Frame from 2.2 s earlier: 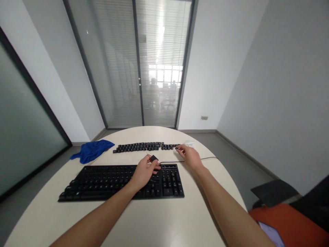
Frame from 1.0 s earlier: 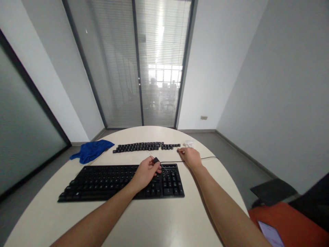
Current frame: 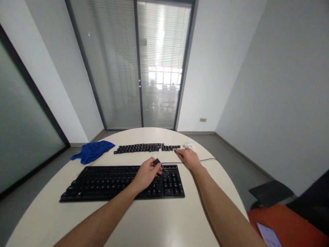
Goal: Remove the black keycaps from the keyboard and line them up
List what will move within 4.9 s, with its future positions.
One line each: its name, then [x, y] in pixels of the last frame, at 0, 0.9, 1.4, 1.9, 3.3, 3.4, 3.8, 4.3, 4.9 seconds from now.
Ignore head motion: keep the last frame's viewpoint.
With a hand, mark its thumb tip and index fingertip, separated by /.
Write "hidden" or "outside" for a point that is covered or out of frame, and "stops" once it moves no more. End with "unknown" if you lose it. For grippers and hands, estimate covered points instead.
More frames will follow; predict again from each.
wire keycap puller with black handle: [157, 162] [157, 163] [158, 163] [158, 163] [167, 168] [166, 168] [161, 164] [152, 157] [154, 158]
black keycap: hidden hidden hidden hidden hidden hidden [168, 167] [161, 165] [177, 148]
left hand: [163, 164]/[160, 166] [163, 165]/[160, 166] [164, 166]/[161, 167] [164, 165]/[162, 167] [169, 171]/[169, 172] [168, 171]/[168, 172] [166, 167]/[166, 168] [158, 156]/[156, 159] [160, 158]/[157, 160]
right hand: [177, 153]/[176, 151] [177, 153]/[174, 151] [177, 153]/[174, 150] [178, 153]/[174, 151] [167, 166]/[170, 168] [166, 165]/[170, 168] [169, 165]/[170, 167] [163, 167]/[161, 166] [176, 148]/[175, 148]

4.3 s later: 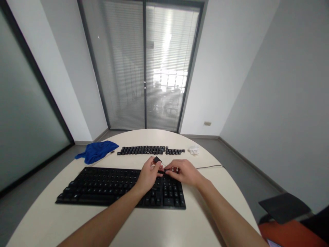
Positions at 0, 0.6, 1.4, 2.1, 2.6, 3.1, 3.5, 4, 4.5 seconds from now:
wire keycap puller with black handle: [156, 161] [159, 162] [160, 163] [161, 164] stops
black keycap: [166, 169] [182, 152] stops
left hand: [163, 160]/[160, 163] [165, 162]/[161, 164] [167, 164]/[163, 165] [167, 166]/[164, 168] [168, 167]/[165, 169] stops
right hand: [168, 172]/[166, 170] [181, 153]/[180, 152] [185, 156]/[184, 156] stops

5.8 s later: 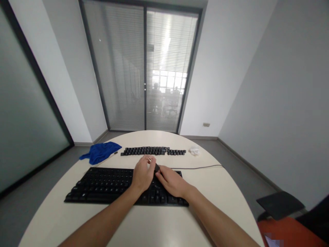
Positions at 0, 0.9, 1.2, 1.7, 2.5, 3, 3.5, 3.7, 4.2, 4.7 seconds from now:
black keyboard: [127, 186] [161, 186] [171, 183] [175, 183] [182, 187] stops
wire keycap puller with black handle: [156, 168] [183, 172] [190, 167] [154, 164] [163, 164] [143, 163] [142, 165] [144, 164] stops
left hand: [154, 159]/[155, 162] [142, 163]/[138, 162] [136, 172]/[135, 169] [138, 171]/[135, 167] [137, 175]/[141, 172] [134, 173]/[138, 169] [133, 169]/[136, 169] stops
right hand: [157, 173]/[156, 176] [186, 177]/[180, 173] [193, 171]/[194, 175] [153, 169]/[156, 175] [164, 165]/[162, 167] [139, 169]/[140, 167] [139, 167]/[139, 171] [138, 165]/[139, 173] [138, 165]/[137, 172] [137, 171]/[136, 176]

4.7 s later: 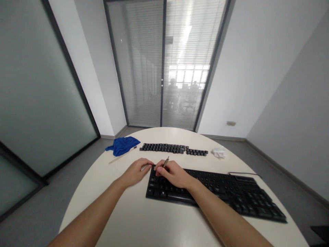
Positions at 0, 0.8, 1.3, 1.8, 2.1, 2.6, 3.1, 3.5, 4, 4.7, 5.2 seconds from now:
wire keycap puller with black handle: [164, 165] [165, 162] [165, 168] [162, 170] [154, 171] [156, 169] [161, 165] [164, 161] [164, 161] [168, 157] [166, 158]
black keycap: hidden hidden hidden hidden hidden hidden [152, 175] [152, 170] [150, 166] [138, 152] [138, 154]
left hand: [152, 166]/[155, 166] [151, 169]/[154, 168] [150, 174]/[154, 172] [148, 179]/[155, 171] [149, 177]/[155, 172] [149, 180]/[154, 174] [151, 181]/[153, 178] [151, 172]/[154, 169] [151, 167]/[153, 166] [136, 154]/[137, 150] [136, 153]/[138, 151]
right hand: [157, 168]/[155, 172] [159, 165]/[155, 164] [157, 172]/[153, 173] [154, 179]/[147, 171] [149, 179]/[147, 179] [151, 177]/[153, 176] [155, 170]/[156, 175] [158, 163]/[159, 168] [159, 162]/[159, 167] [163, 156]/[162, 161] [161, 158]/[161, 162]

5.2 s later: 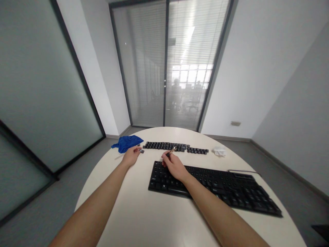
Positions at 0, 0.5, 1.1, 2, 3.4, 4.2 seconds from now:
wire keycap puller with black handle: [168, 155] [168, 155] [168, 155] [168, 155] [175, 153] [174, 154]
black keycap: hidden hidden hidden hidden [162, 169] [147, 148]
left hand: [140, 151]/[141, 149] [142, 150]/[140, 148] [140, 150]/[141, 147] [141, 149]/[141, 147] [163, 172]/[164, 171] [148, 150]/[150, 148]
right hand: [163, 154]/[163, 159] [163, 155]/[163, 159] [163, 155]/[163, 159] [163, 154]/[163, 159] [170, 152]/[170, 160] [170, 153]/[171, 161]

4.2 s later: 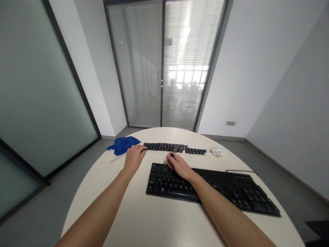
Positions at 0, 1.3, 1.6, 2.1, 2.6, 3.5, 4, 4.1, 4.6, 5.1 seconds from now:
wire keycap puller with black handle: [172, 156] [172, 155] [172, 156] [171, 157] [169, 165] [169, 166] [170, 170] [170, 169] [166, 170] [171, 167]
left hand: [146, 151]/[147, 149] [145, 151]/[146, 150] [145, 152]/[146, 149] [150, 153]/[152, 150] [160, 171]/[165, 170] [162, 176]/[164, 173] [160, 176]/[164, 173] [160, 176]/[164, 173] [161, 175]/[163, 173] [163, 181]/[164, 175]
right hand: [168, 155]/[169, 163] [167, 155]/[168, 163] [167, 155]/[169, 163] [165, 159]/[166, 164] [165, 175]/[166, 176] [163, 176]/[166, 177] [165, 175]/[164, 174] [165, 175]/[164, 175] [163, 177]/[163, 176] [165, 170]/[164, 174]

